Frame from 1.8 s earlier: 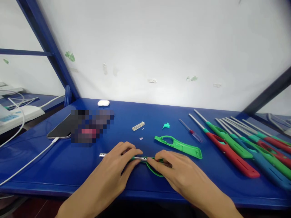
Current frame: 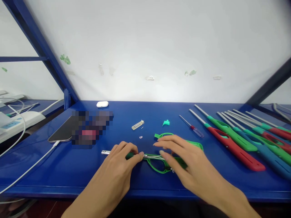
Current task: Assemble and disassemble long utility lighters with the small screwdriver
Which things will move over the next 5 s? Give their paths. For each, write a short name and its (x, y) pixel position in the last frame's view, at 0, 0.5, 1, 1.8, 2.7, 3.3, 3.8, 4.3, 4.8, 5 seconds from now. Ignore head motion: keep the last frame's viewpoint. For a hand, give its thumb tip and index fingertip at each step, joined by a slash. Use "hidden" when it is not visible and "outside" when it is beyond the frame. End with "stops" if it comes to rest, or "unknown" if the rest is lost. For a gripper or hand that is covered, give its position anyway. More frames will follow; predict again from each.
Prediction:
open green utility lighter with metal barrel: (148, 157) (151, 157) (151, 157) (151, 158) stops
left hand: (125, 160)/(146, 158) (126, 161)/(146, 154) (126, 160)/(146, 156) (124, 161)/(147, 157) (124, 163)/(148, 157) (123, 163)/(148, 158) (124, 163)/(148, 158) (128, 160)/(149, 156) (138, 148)/(146, 140) (138, 135)/(143, 136)
right hand: (163, 153)/(154, 147) (174, 161)/(167, 161) (174, 161)/(173, 163) (177, 163)/(175, 167) (171, 166)/(173, 170) (171, 167)/(177, 170) (174, 166)/(179, 169) (175, 166)/(175, 173) (181, 171)/(173, 160) (182, 170)/(172, 163)

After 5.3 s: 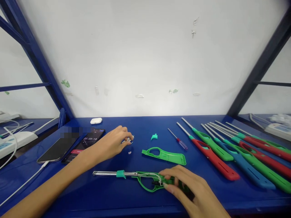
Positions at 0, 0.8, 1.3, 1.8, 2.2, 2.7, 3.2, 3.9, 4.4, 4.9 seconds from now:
teal plastic trigger: (155, 137) (155, 139) (161, 168) (155, 173) (154, 174) (148, 174) (147, 174) (149, 176) stops
left hand: (130, 140)/(132, 142) (132, 141)/(136, 144) (130, 176)/(138, 168) (132, 178)/(142, 177) (132, 172)/(143, 175) (139, 171)/(144, 176) (137, 171)/(143, 175) (134, 171)/(146, 160) (148, 177)/(155, 171) (145, 178)/(153, 171)
right hand: (166, 181)/(161, 178) (154, 141)/(155, 139) (163, 167)/(160, 169) (158, 172)/(154, 174) (155, 176)/(152, 174) (148, 179)/(147, 171) (148, 179)/(146, 172) (169, 172)/(161, 165) (162, 178)/(158, 178) (158, 176)/(159, 184)

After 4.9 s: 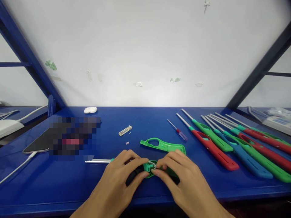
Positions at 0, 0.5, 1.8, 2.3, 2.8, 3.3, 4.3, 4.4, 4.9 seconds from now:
left hand: (142, 169)/(151, 162) (146, 168)/(152, 163) (143, 168)/(153, 160) (144, 169)/(151, 163) (143, 169)/(152, 164) (143, 168)/(154, 165) (141, 181)/(153, 172) (141, 181)/(154, 172) (137, 177)/(152, 171)
right hand: (156, 166)/(158, 174) (156, 162)/(158, 172) (156, 162)/(160, 170) (156, 165)/(159, 173) (154, 168)/(155, 175) (153, 170)/(154, 175) (163, 188)/(152, 171) (162, 189)/(153, 170) (165, 188)/(152, 172)

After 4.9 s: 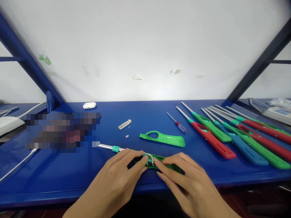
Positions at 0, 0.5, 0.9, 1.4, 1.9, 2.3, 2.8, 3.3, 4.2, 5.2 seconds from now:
left hand: (137, 167)/(151, 161) (143, 164)/(151, 160) (140, 163)/(152, 159) (143, 163)/(152, 151) (139, 164)/(153, 157) (133, 164)/(152, 156) (130, 162)/(152, 156) (132, 164)/(151, 158) (145, 168)/(154, 164) (128, 156)/(136, 157)
right hand: (163, 176)/(151, 162) (165, 179)/(152, 162) (165, 172)/(154, 162) (163, 168)/(155, 162) (158, 164)/(159, 168) (157, 162)/(159, 168) (158, 163)/(157, 169) (157, 166)/(158, 170) (165, 169)/(160, 167) (165, 165)/(163, 158)

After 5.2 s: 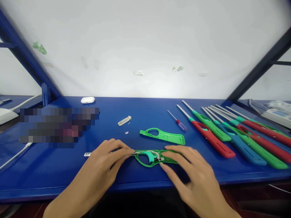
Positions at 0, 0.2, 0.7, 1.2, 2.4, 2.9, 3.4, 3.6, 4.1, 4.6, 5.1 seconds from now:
clear lighter fuel tank: (125, 121) (125, 121) (123, 120) (124, 121) hidden (196, 149) (157, 116) (148, 113) (148, 119) (146, 121) (145, 120)
tiny white plastic ring: (127, 133) (127, 133) (127, 133) (127, 133) hidden (128, 132) (143, 115) (142, 120) stops
left hand: (127, 152)/(136, 154) (129, 153)/(138, 148) (124, 122)/(127, 125) (124, 120)/(127, 119) (153, 138)/(153, 138) (131, 131)/(127, 134) (145, 114)/(141, 119) (145, 118)/(141, 122) (146, 121)/(141, 125) (148, 122)/(143, 126) (147, 120)/(142, 124)
right hand: (165, 163)/(163, 155) (165, 162)/(163, 155) (170, 161)/(167, 152) (172, 158)/(167, 151) unknown

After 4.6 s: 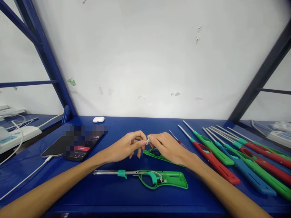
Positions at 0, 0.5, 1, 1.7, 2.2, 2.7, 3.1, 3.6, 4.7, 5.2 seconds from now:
clear lighter fuel tank: (150, 141) (148, 140) (148, 141) (148, 141) (149, 139) (149, 141) (150, 141) (149, 142) (153, 136) (158, 136)
tiny white plastic ring: (147, 142) (146, 141) (147, 142) (145, 142) (146, 141) (146, 143) (148, 143) (146, 145) (149, 136) (154, 136)
left hand: (151, 142)/(147, 146) (150, 141)/(146, 144) (150, 143)/(147, 145) (149, 145)/(148, 141) (149, 141)/(147, 142) (148, 145)/(147, 138) (146, 144)/(142, 138) (146, 146)/(138, 136) (135, 137)/(135, 135) (137, 142)/(135, 141)
right hand: (148, 137)/(155, 150) (148, 138)/(152, 149) (148, 139)/(152, 147) (148, 139)/(154, 149) (149, 138)/(156, 149) (147, 139)/(153, 151) (148, 137)/(155, 153) (147, 141)/(155, 154) (152, 136)/(157, 147) (157, 136)/(159, 150)

